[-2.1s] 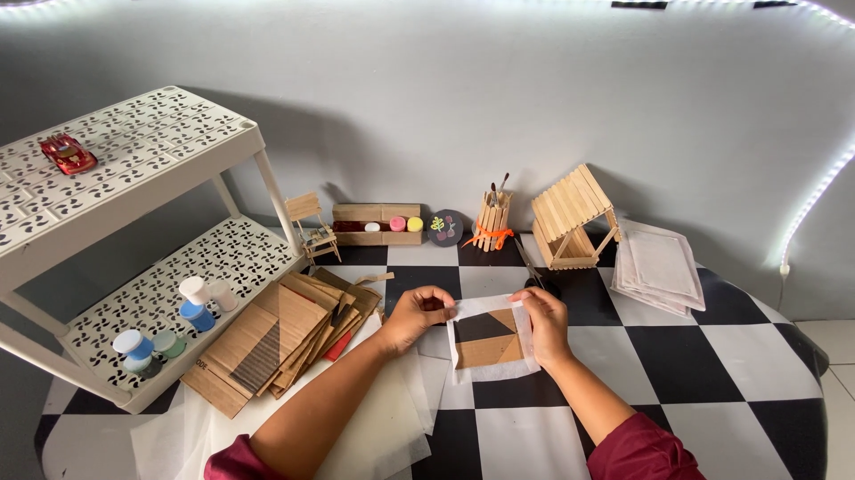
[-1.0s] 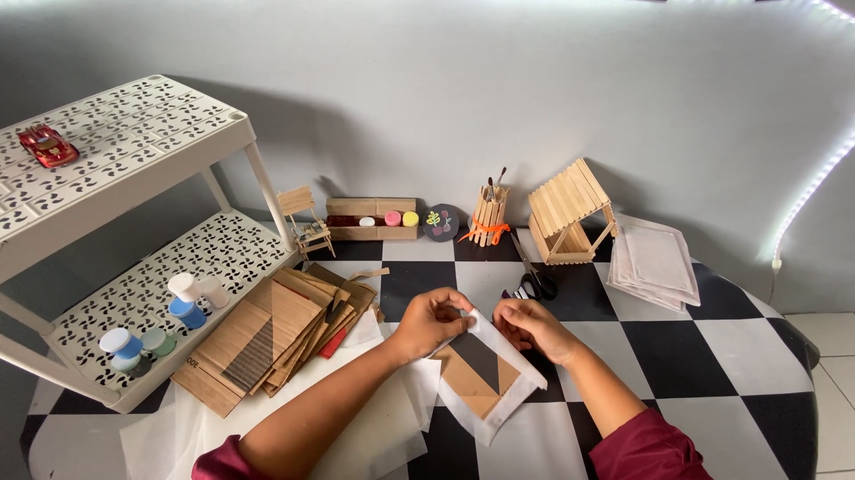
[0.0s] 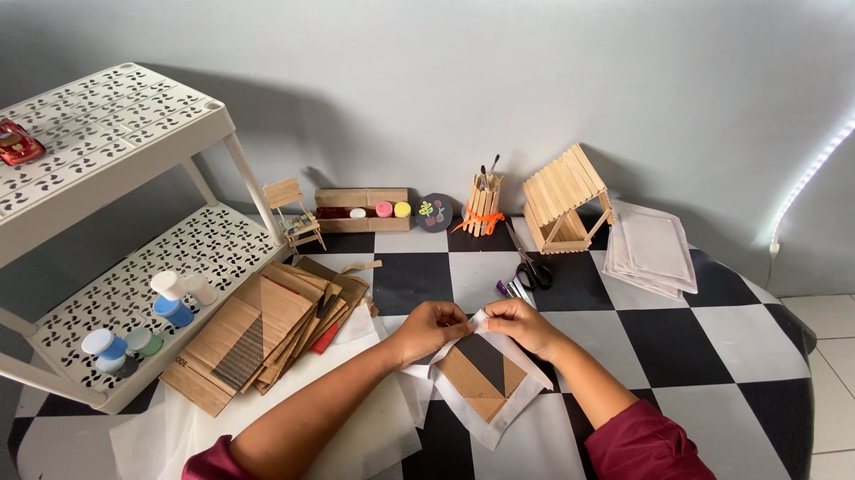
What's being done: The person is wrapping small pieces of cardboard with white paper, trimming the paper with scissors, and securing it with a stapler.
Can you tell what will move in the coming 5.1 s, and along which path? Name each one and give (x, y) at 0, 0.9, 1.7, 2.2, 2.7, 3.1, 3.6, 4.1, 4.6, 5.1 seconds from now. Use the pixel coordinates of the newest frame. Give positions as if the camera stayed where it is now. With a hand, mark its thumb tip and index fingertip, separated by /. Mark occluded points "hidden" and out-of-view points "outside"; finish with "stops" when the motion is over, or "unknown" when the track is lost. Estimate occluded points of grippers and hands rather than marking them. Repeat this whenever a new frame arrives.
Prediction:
cardboard piece wrapped in white paper: (482, 376) (469, 385) (470, 404) (472, 408) (477, 402) (486, 374) (492, 335) (491, 382) (495, 323) (479, 259)
small purple stapler: (514, 292) (511, 289) (499, 343) (505, 357) (507, 350) (523, 325) (546, 308) (530, 323) (549, 289) (510, 328)
left hand: (473, 329)/(471, 329) (467, 336)/(466, 337) (479, 355)/(477, 355) (479, 361)/(479, 358) (481, 353)/(477, 352) (472, 327)/(472, 325) (459, 308)/(462, 296) (467, 309)/(481, 328) (458, 304)/(457, 299) (465, 302)/(459, 297)
right hand: (480, 323)/(495, 331) (500, 296)/(502, 279) (481, 352)/(481, 355) (478, 358)/(479, 357) (482, 348)/(477, 349) (515, 298)/(496, 308) (529, 302)/(511, 285) (511, 343)/(495, 313) (560, 257)/(543, 252) (490, 299)/(494, 305)

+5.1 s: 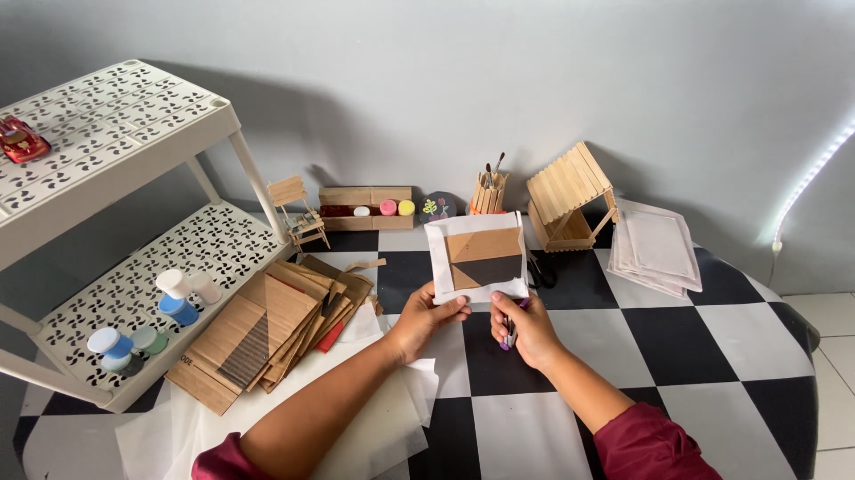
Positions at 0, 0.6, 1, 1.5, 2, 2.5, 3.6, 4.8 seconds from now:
cardboard piece wrapped in white paper: (481, 257) (484, 251) (495, 261) (487, 259) (483, 254) (497, 263) (480, 261) (478, 279)
small purple stapler: (512, 325) (513, 328) (499, 338) (515, 324) (484, 332) (493, 336) (531, 305) (521, 317)
left hand: (466, 300)/(461, 295) (461, 296)/(459, 301) (476, 310)/(469, 304) (464, 304)/(462, 305) (468, 302)/(465, 305) (474, 313)/(473, 305) (451, 290)/(452, 276) (461, 295)/(454, 295)
right hand: (491, 296)/(495, 302) (490, 294)/(500, 301) (483, 302)/(484, 315) (516, 276)/(515, 299) (475, 312)/(471, 304) (474, 309)/(475, 328) (511, 287)/(513, 279) (499, 299)/(499, 289)

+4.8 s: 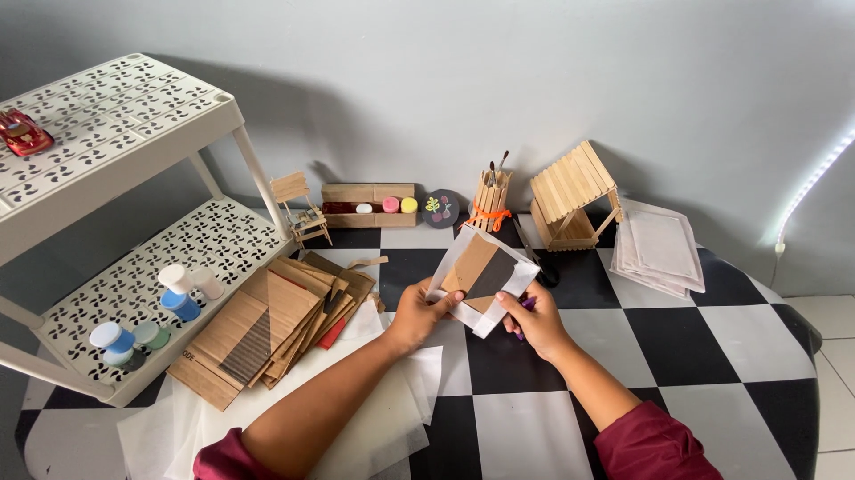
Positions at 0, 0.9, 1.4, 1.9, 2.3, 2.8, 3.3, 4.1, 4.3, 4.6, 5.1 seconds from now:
cardboard piece wrapped in white paper: (481, 277) (483, 287) (486, 283) (493, 263) (478, 295) (488, 322) (490, 363) (489, 362) (489, 360) (483, 353) (489, 327)
small purple stapler: (524, 316) (525, 317) (526, 313) (524, 312) (539, 305) (538, 288) (521, 319) (532, 317) (532, 317) (532, 315) (560, 308)
left hand: (464, 293)/(457, 293) (462, 293)/(472, 282) (459, 284)/(469, 281) (447, 288)/(454, 268) (439, 277)/(437, 276) (456, 293)/(458, 287) (471, 326)/(472, 318) (464, 317)/(467, 311) (461, 315)/(465, 309) (456, 307)/(463, 302) (460, 303)/(462, 285)
right hand: (501, 297)/(502, 287) (504, 296)/(502, 268) (504, 291)/(506, 278) (510, 279)/(517, 277) (546, 263)/(522, 266) (511, 287)/(507, 278) (479, 319)/(478, 312) (484, 315)/(483, 322) (482, 319)/(479, 326) (477, 323)/(472, 325) (495, 300)/(494, 298)

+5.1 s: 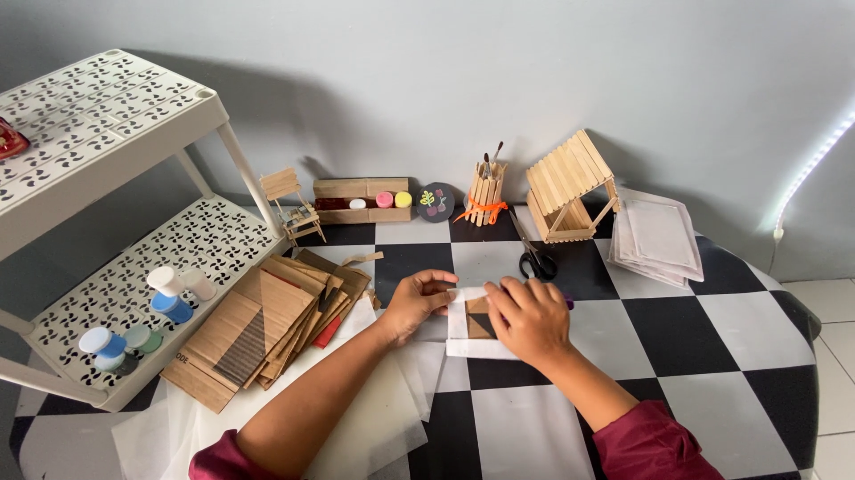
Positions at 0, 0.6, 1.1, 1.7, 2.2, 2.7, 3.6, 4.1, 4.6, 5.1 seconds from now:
cardboard piece wrapped in white paper: (486, 323) (421, 249) (433, 271) (439, 269) (438, 269) (434, 272) (387, 246) (397, 244) (392, 238) (396, 247)
small purple stapler: (558, 303) (497, 323) (502, 314) (497, 319) (491, 327) (497, 317) (448, 274) (456, 267) (445, 280) (443, 285)
left hand: (457, 298)/(459, 280) (455, 288)/(452, 275) (470, 314)/(463, 298) (476, 307)/(467, 287) (469, 301)/(454, 282) (471, 299)/(461, 292) (424, 255)/(424, 254) (425, 258)/(430, 256) (431, 259)/(424, 251) (437, 267)/(427, 260)
right hand: (492, 295)/(491, 293) (470, 316)/(470, 318) (476, 308)/(481, 301) (478, 307)/(472, 306) (474, 310)/(469, 313) (478, 302)/(474, 300) (430, 259)/(424, 258) (437, 261)/(440, 259) (424, 272)/(433, 253) (427, 271)/(434, 257)

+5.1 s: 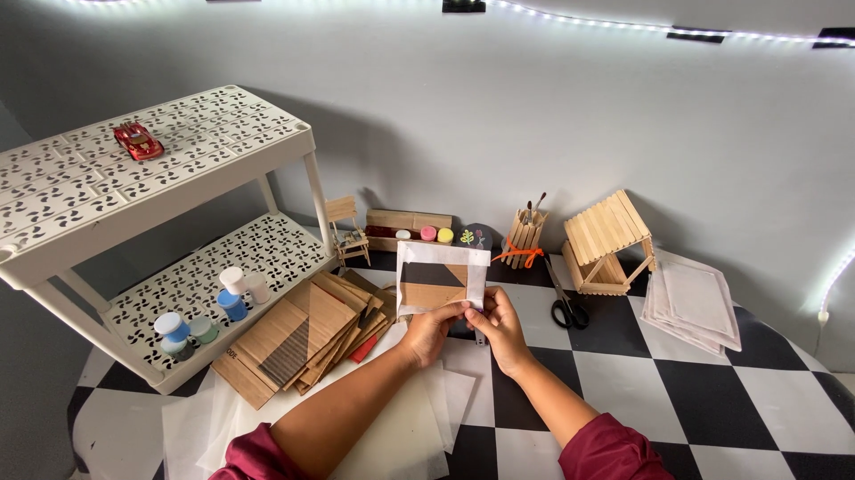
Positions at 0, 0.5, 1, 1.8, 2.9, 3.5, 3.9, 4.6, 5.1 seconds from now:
cardboard piece wrapped in white paper: (440, 281) (448, 280) (452, 281) (465, 267) (484, 262) (486, 265) (486, 264) (481, 267) (480, 271)
small purple stapler: (481, 324) (484, 324) (485, 325) (499, 326) (510, 320) stops
left hand: (478, 305)/(468, 298) (481, 306)/(471, 295) (485, 303)/(474, 290) (471, 302)/(442, 272) (458, 288)/(452, 288) (451, 305)/(450, 277) (453, 291)/(454, 286) (453, 289)/(452, 285) (461, 299)/(456, 293)
right hand: (467, 308)/(474, 296) (473, 302)/(476, 297) (475, 301)/(478, 298) (495, 289)/(496, 293) (512, 286)/(515, 290) (516, 283)/(518, 293) (514, 282)/(517, 292) stops

